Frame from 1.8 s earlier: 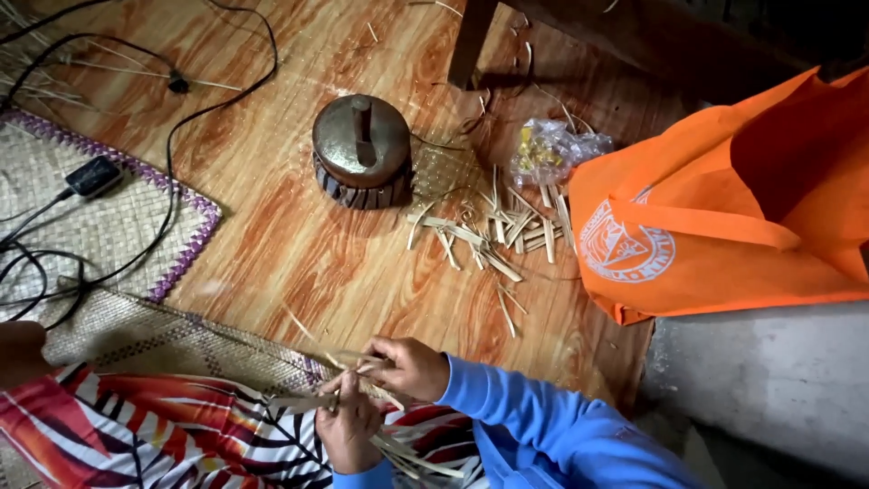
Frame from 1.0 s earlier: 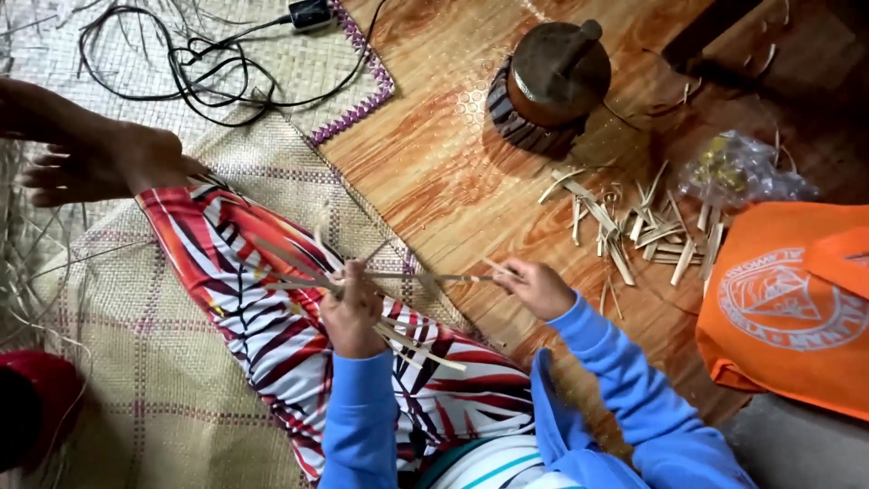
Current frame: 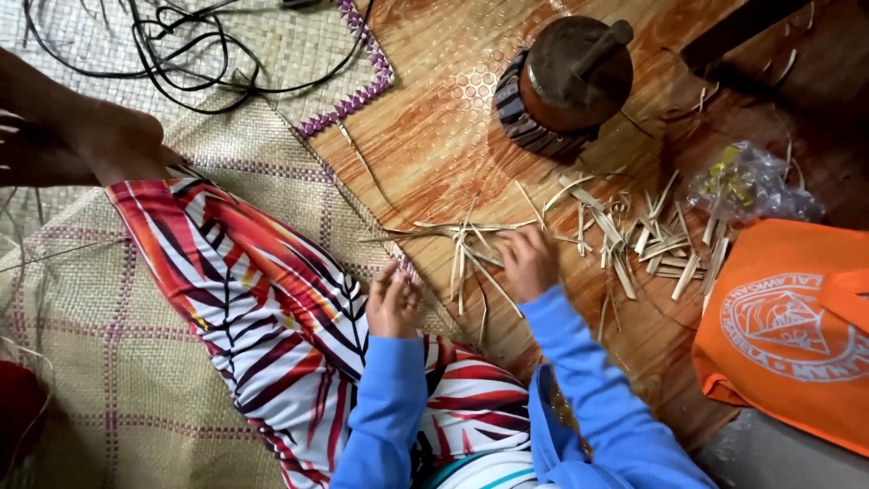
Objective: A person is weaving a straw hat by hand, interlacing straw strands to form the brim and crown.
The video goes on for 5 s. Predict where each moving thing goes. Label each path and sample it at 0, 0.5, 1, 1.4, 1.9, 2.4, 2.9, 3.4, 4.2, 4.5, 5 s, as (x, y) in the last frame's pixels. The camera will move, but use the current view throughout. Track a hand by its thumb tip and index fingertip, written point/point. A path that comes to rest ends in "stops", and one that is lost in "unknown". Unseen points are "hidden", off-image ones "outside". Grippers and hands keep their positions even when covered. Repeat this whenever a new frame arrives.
tangled bunch of straw strips: (462, 238) (463, 265) (469, 267) (471, 248) stops
straw strands for weaving: hidden hidden hidden (453, 307) (397, 291) (411, 281) (396, 282) (389, 286) (396, 300) (392, 299) (367, 307)
left hand: (398, 273)/(394, 263) (474, 282)/(475, 283) (470, 278)/(467, 272) (459, 313)/(461, 309) (407, 298)/(407, 293) (425, 287)/(423, 275) (405, 285)/(402, 280) (379, 288)/(381, 283) (398, 306)/(390, 296) (396, 303)/(390, 296) (373, 306)/(376, 306)
right hand: (497, 244)/(502, 236) (476, 286)/(479, 281) (473, 361)/(480, 358) (475, 339)/(476, 334) (488, 206)/(495, 201) (437, 293)/(447, 303) (439, 326)/(444, 322) (461, 324)/(468, 320) (412, 306)/(414, 301) (395, 312)/(391, 306) (385, 314)/(379, 313)

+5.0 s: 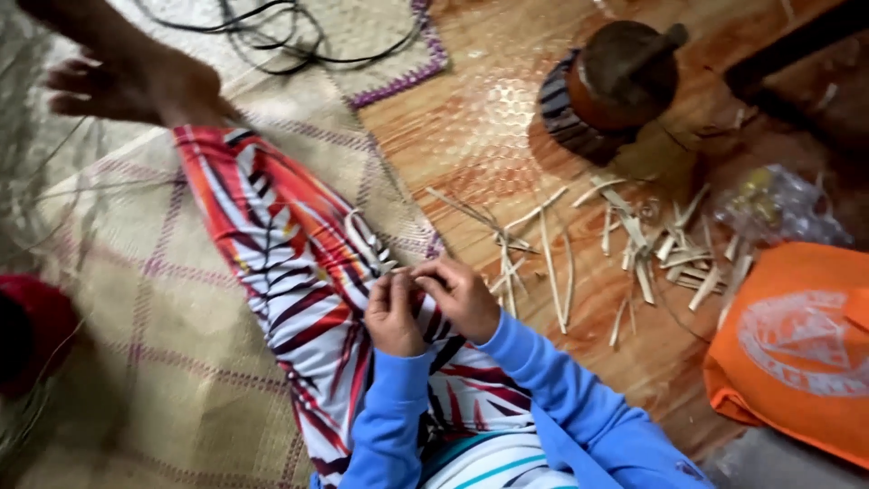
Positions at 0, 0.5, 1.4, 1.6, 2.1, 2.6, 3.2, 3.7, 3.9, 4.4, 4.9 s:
straw strands for weaving: (399, 272) (415, 276) (440, 274) (448, 280) (438, 269) (435, 262) (402, 257) (437, 335) (445, 286) (480, 284) (464, 282)
left hand: (402, 274)/(404, 275) (411, 277)/(415, 279) (447, 287)/(443, 283) (450, 291)/(446, 286) (440, 275)/(436, 270) (434, 265)/(432, 260) (415, 262)/(409, 264) (415, 301)/(413, 294) (446, 291)/(445, 278) (472, 292)/(467, 286) (459, 286)/(455, 277)
right hand: (418, 277)/(413, 276) (438, 286)/(433, 284) (464, 263)/(458, 247) (450, 271)/(453, 276) (461, 304)/(463, 304) (473, 296)/(478, 295) (554, 208)/(572, 175) (551, 264)/(561, 269) (542, 260)/(545, 259) (495, 280)/(496, 279) (470, 283)/(467, 280)

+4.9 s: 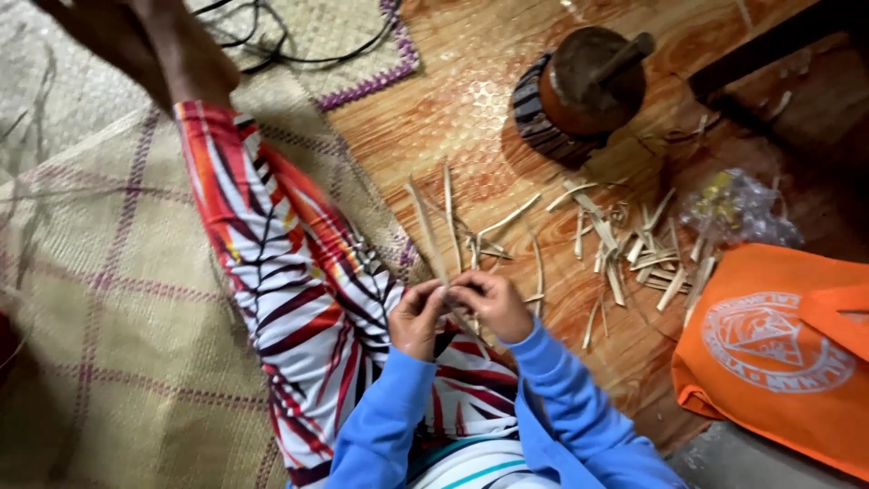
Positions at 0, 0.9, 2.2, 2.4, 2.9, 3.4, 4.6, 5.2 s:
straw strands for weaving: (447, 288) (437, 298) (445, 291) (444, 291) (447, 290) (420, 310) (380, 332) (379, 332)
left hand: (442, 292)/(438, 283) (436, 296)/(437, 290) (439, 299)/(439, 296) (439, 299)/(440, 296) (443, 299)/(442, 294) (420, 321)/(418, 312) (383, 342)/(379, 336) (380, 338)/(380, 338)
right hand: (453, 290)/(450, 286) (487, 271)/(489, 266) (446, 281)/(454, 279) (445, 286)/(451, 280) (448, 291)/(452, 288) (428, 316)/(422, 315) (382, 334)/(372, 325) (387, 333)/(384, 309)

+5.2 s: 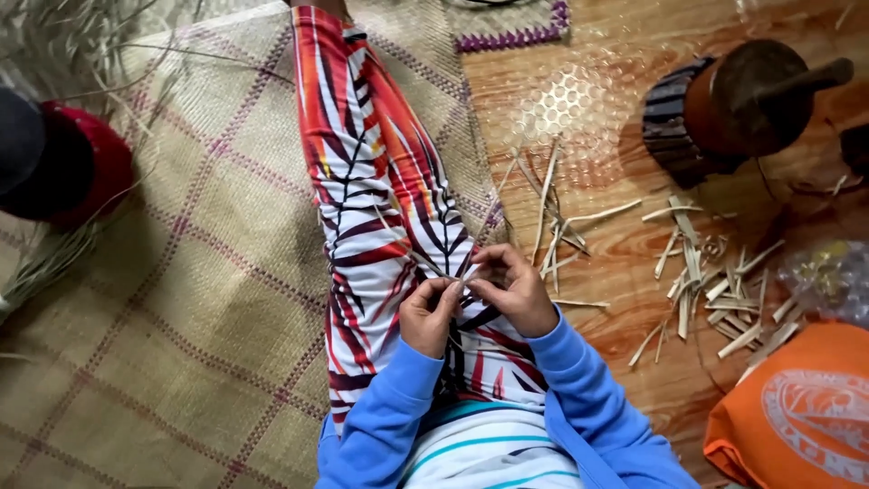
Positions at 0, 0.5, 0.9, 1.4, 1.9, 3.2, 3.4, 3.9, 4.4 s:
right hand: (471, 284)/(475, 260) (499, 250)/(499, 257) (493, 275)/(490, 273) (480, 297)/(487, 281) (482, 287)/(479, 278) (522, 271)/(529, 269) (535, 257)/(539, 259) (567, 252)/(564, 248) (478, 275)/(478, 272)

